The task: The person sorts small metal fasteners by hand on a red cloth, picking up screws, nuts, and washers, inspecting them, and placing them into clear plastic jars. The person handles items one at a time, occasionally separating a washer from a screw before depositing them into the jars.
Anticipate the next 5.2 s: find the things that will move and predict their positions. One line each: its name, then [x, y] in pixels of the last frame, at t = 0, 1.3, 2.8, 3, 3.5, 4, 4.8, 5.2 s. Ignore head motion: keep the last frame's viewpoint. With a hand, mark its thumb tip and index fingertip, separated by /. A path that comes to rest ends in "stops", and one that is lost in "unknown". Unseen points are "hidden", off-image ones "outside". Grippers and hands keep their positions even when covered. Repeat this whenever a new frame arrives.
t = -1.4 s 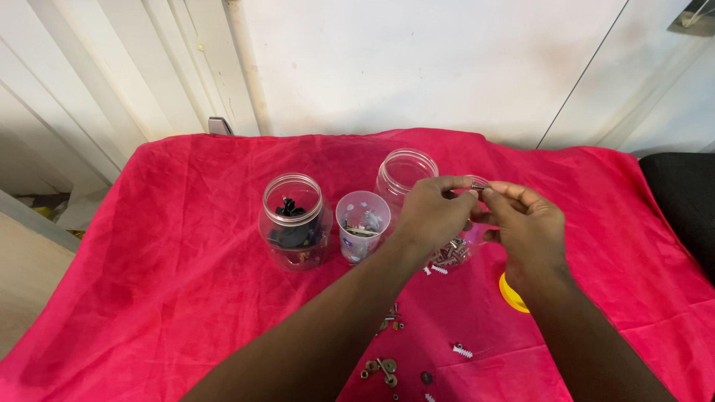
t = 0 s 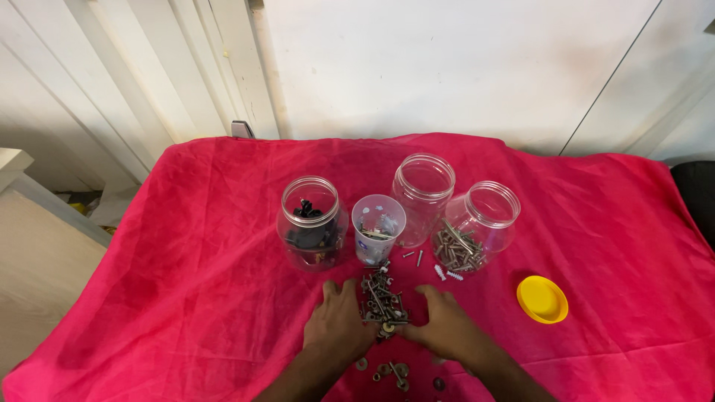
small metal nut: hidden hidden [395, 285] [404, 283] [412, 283] [415, 272] stops
left hand: [380, 326]/[353, 285] [369, 318]/[371, 303] [388, 287]/[391, 291] [395, 284]/[403, 300] [403, 284]/[410, 289] [408, 280]/[411, 280] [402, 265]/[409, 283] [403, 269]/[411, 278]
right hand: [395, 330]/[418, 287] [398, 304]/[395, 295] [404, 292]/[392, 287] [421, 286]/[404, 282] [424, 294]/[414, 280] [430, 284]/[427, 270] [432, 279]/[428, 269] [433, 276]/[427, 266]

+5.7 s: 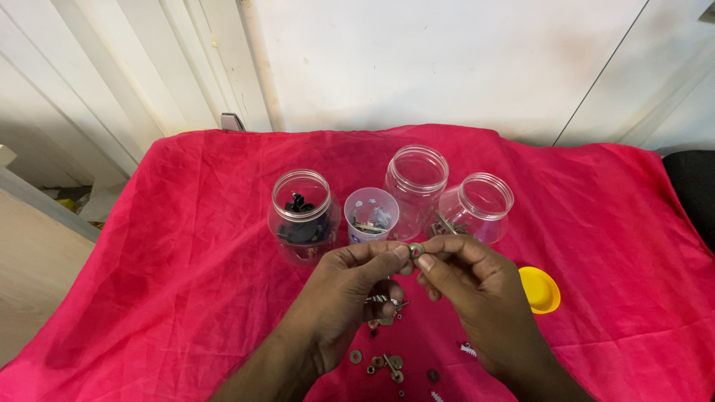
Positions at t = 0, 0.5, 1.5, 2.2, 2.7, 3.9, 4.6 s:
small metal nut: [414, 251] [416, 243] [422, 166] hidden hidden hidden hidden
left hand: [401, 251]/[409, 260] [404, 245]/[408, 254] [387, 214]/[394, 209] [398, 201]/[403, 192] [371, 284]/[365, 265] [369, 319]/[368, 301] [371, 317]/[378, 293]
right hand: [427, 263]/[419, 253] [430, 252]/[420, 248] [425, 170]/[425, 168] [424, 192]/[418, 191] [386, 303]/[410, 267] [382, 312]/[386, 298] [387, 317]/[385, 301]

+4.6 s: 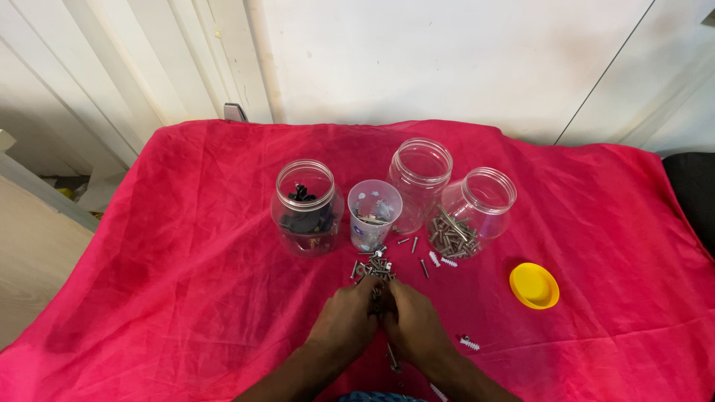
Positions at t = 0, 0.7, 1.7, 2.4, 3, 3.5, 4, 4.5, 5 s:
small metal nut: hidden [394, 268] [408, 252] [409, 243] [408, 246] [412, 241] [417, 232] [428, 189] [427, 164]
left hand: [372, 310]/[379, 287] [386, 266]/[380, 247] [399, 250]/[409, 250] [398, 242]/[405, 264] [402, 245]/[408, 250] [409, 251]/[416, 247] [411, 239]/[413, 237] [417, 206]/[424, 197] [422, 187]/[426, 164]
right hand: [387, 311]/[386, 295] [399, 280]/[395, 263] [411, 265]/[412, 253] [416, 256]/[412, 241] [417, 253]/[411, 238] [424, 255]/[415, 237] [425, 246]/[420, 231] [434, 200]/[431, 186] [435, 183]/[431, 164]

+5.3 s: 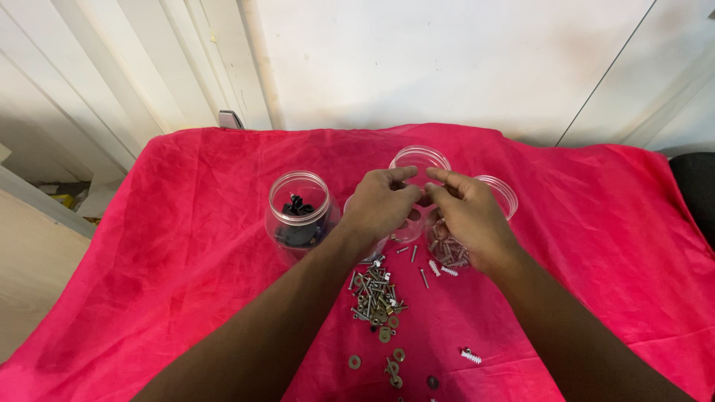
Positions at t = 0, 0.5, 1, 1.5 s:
left hand: [416, 192]/[414, 170] [401, 224]/[406, 207] [363, 306]/[358, 291] [377, 323]/[368, 300]
right hand: [433, 189]/[427, 172] [430, 219]/[421, 210] [405, 310]/[421, 294] [386, 326]/[400, 303]

